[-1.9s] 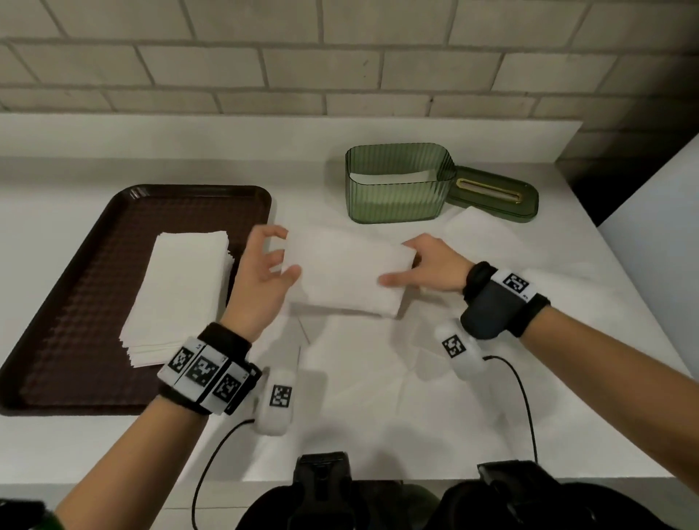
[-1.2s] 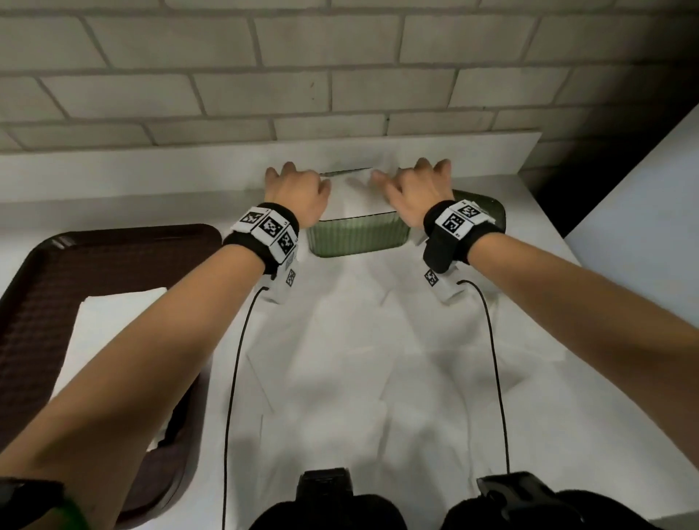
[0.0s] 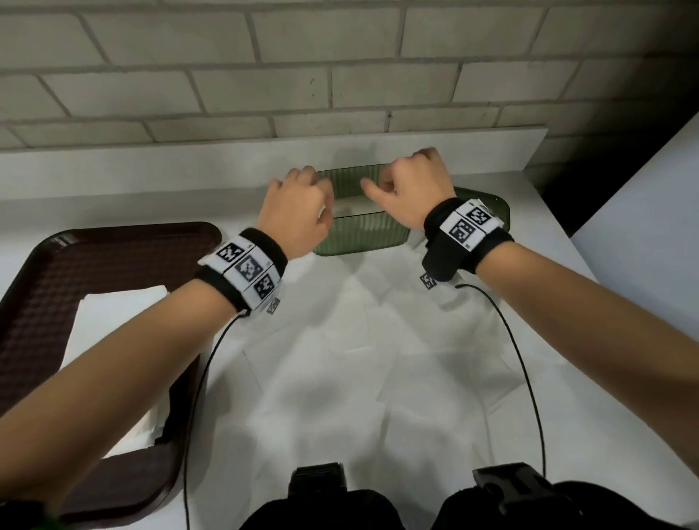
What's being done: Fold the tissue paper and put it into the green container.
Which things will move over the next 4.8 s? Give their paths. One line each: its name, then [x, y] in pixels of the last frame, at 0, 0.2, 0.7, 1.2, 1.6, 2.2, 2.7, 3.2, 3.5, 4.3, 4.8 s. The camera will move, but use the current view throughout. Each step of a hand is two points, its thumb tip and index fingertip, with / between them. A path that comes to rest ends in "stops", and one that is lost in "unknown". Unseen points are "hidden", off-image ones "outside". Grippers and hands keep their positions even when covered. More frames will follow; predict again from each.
white tissue paper: hidden hidden [306, 342] [303, 343] [317, 339] [319, 342] [291, 409] [281, 428] [281, 420] [284, 415] [313, 341]
white tissue paper: hidden hidden hidden hidden hidden hidden [302, 339] [304, 340] [246, 364] [279, 420] [309, 351]
left hand: [324, 212]/[324, 209] [303, 284]/[314, 289] [310, 364]/[282, 329] [289, 338]/[279, 319] [307, 352]/[282, 338] [309, 356]/[291, 345] [271, 409]/[269, 378] [245, 426]/[260, 408] [225, 408]/[250, 403] [243, 414]/[250, 380] [274, 362]/[262, 356]
right hand: [363, 177]/[395, 204] [350, 243]/[363, 249] [310, 366]/[319, 323] [330, 355]/[344, 339] [343, 347]/[350, 325] [343, 346]/[351, 325] [337, 264]/[338, 288] [328, 314]/[332, 295] [312, 323]/[311, 310] [330, 416]/[320, 360] [370, 331]/[376, 319]

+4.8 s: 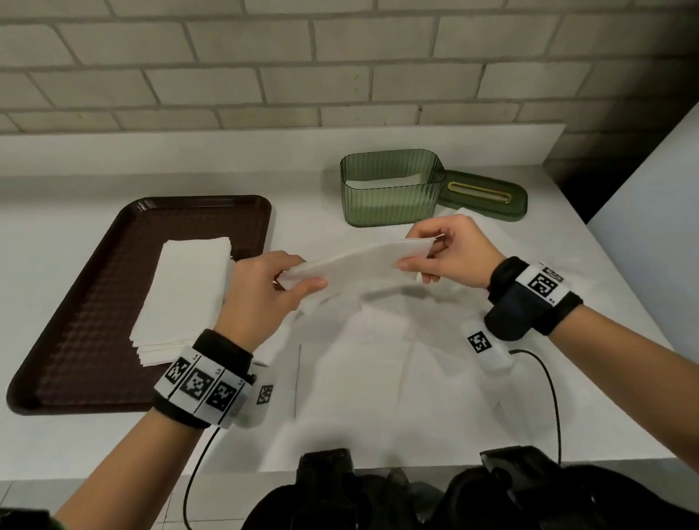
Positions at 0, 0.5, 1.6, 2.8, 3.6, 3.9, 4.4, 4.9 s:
white tissue paper: [355, 268] [367, 281] [388, 171] hidden hidden hidden hidden hidden
white tissue paper: [355, 264] [368, 277] [389, 167] [383, 179] stops
white tissue paper: hidden hidden hidden hidden [354, 273] [354, 265] [350, 272] [323, 253]
white tissue paper: hidden hidden hidden hidden [449, 278] [448, 277] [457, 267] [423, 241]
left hand: [325, 277]/[315, 275] [335, 305]/[334, 296] [356, 176]/[355, 177] [334, 181]/[333, 171] [353, 274]/[329, 232] [354, 275]/[326, 228] [343, 255]/[344, 230] [332, 256]/[328, 233]
right hand: [401, 265]/[406, 256] [399, 296]/[409, 283] [428, 172]/[428, 163] [419, 165]/[430, 182] [463, 293]/[441, 252] [460, 291]/[446, 252] [455, 247]/[454, 233] [430, 217]/[433, 207]

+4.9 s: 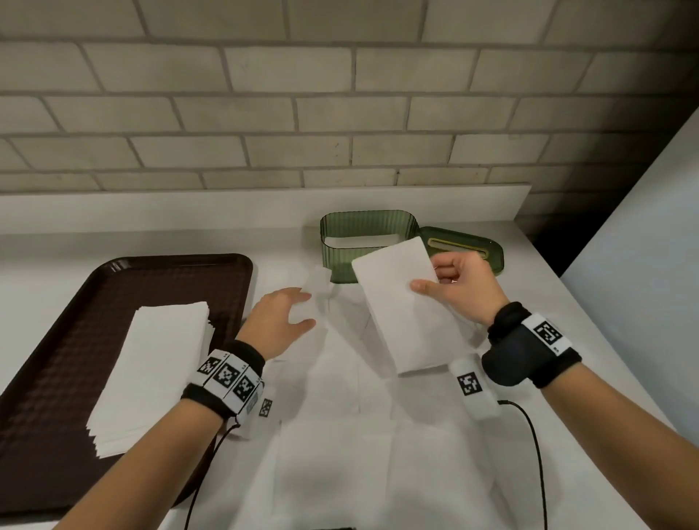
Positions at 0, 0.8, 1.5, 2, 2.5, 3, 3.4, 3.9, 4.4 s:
white tissue paper: [306, 317] [343, 331] [353, 336] [355, 341] [360, 294] [368, 226] hidden hidden hidden
white tissue paper: [406, 306] [346, 324] [353, 334] [355, 338] [360, 292] [368, 223] [372, 236] [371, 238] [363, 242]
left hand: [315, 320]/[311, 295] [333, 306]/[336, 287] [328, 345]/[319, 348] [326, 361]/[323, 347] [311, 301]/[316, 294] [331, 221]/[323, 211] [352, 218]/[339, 234] [359, 234]/[345, 255] [360, 268]/[359, 257]
right hand: [412, 283]/[414, 272] [361, 299]/[367, 288] [389, 332]/[397, 329] [383, 350]/[385, 334] [410, 294]/[402, 291] [405, 224]/[416, 212] [391, 217]/[408, 239] [371, 226]/[392, 256] [410, 239]/[428, 263]

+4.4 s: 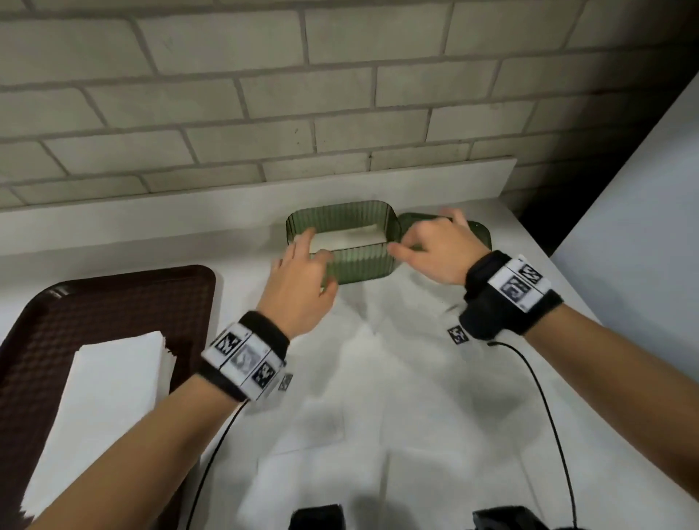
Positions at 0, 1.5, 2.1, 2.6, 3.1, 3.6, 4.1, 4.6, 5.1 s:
white tissue paper: hidden [327, 381] [327, 387] [348, 339] [367, 317] [353, 278] [341, 224] hidden hidden
white tissue paper: hidden [450, 519] [450, 499] [382, 356] [371, 314] [353, 277] [340, 222] [341, 238] [337, 243]
left hand: [333, 279]/[332, 265] [309, 377]/[315, 359] [310, 379]/[325, 352] [309, 291]/[362, 295] [352, 293]/[348, 257] [343, 289]/[319, 220] [296, 217]/[305, 219] [319, 227]/[300, 242] [310, 231]/[300, 252]
right hand: [387, 242]/[410, 265] outside/[408, 472] [442, 499]/[448, 487] [402, 272]/[374, 259] [384, 247]/[358, 237] [377, 231]/[373, 196] [387, 207]/[374, 209] [360, 222]/[382, 242] [373, 215]/[396, 245]

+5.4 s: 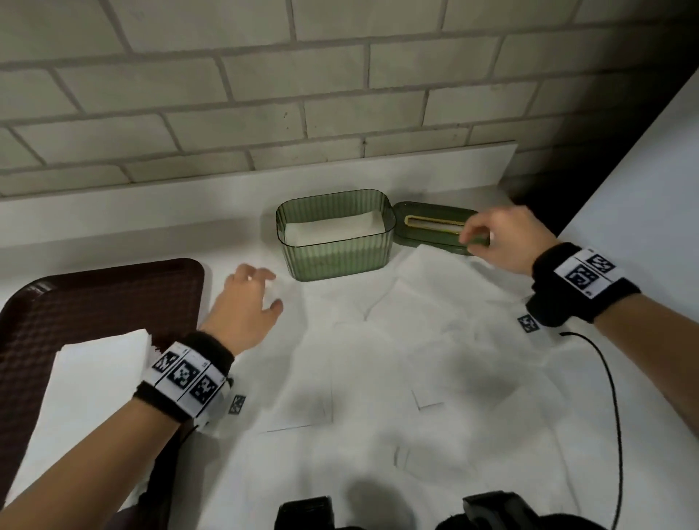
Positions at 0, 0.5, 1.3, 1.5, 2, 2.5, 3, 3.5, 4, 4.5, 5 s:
white tissue paper: hidden [305, 348] [303, 352] [314, 360] [334, 349] [349, 344] [358, 350] [357, 352] [350, 316] [336, 218] hidden
white tissue paper: hidden [503, 320] [382, 291] [351, 324] [337, 339] [353, 343] [361, 347] [358, 350] [349, 316] [336, 216] [334, 230]
left hand: [277, 303]/[271, 279] [313, 366]/[267, 320] [309, 345]/[291, 320] [306, 317]/[318, 306] [323, 340]/[310, 288] [312, 379]/[303, 362] [316, 372]/[321, 355] [322, 382]/[316, 363] [300, 329]/[298, 328] [295, 221]/[288, 205] [316, 222]/[296, 252]
right hand: [470, 245]/[462, 244] [484, 330]/[481, 326] [396, 265]/[406, 258] [369, 293]/[384, 285] [346, 309]/[376, 265] [393, 327]/[391, 303] [392, 351]/[393, 331] [381, 364]/[387, 340] [400, 320]/[401, 297] [383, 209]/[380, 206] [344, 216]/[385, 252]

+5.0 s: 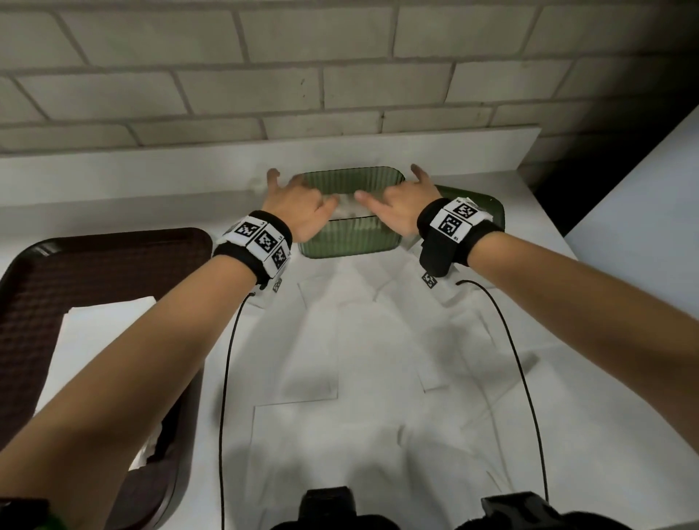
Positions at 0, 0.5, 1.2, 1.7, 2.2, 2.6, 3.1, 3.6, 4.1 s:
white tissue paper: hidden [364, 345] [366, 345] [351, 315] [339, 267] [345, 271] [338, 192] [350, 195] [343, 206]
left hand: [329, 197]/[307, 227] [313, 255]/[307, 252] [329, 310]/[317, 299] [324, 244]/[338, 268] [309, 268]/[299, 276] [310, 292]/[306, 281] [288, 213]/[278, 213] [310, 203]/[313, 197] [323, 198]/[304, 226]
right hand: [360, 193]/[398, 232] [369, 265]/[372, 264] [357, 323]/[371, 310] [343, 275]/[348, 261] [371, 267]/[375, 249] [367, 284]/[370, 267] [381, 198]/[386, 181] [392, 194]/[388, 192] [352, 197]/[381, 226]

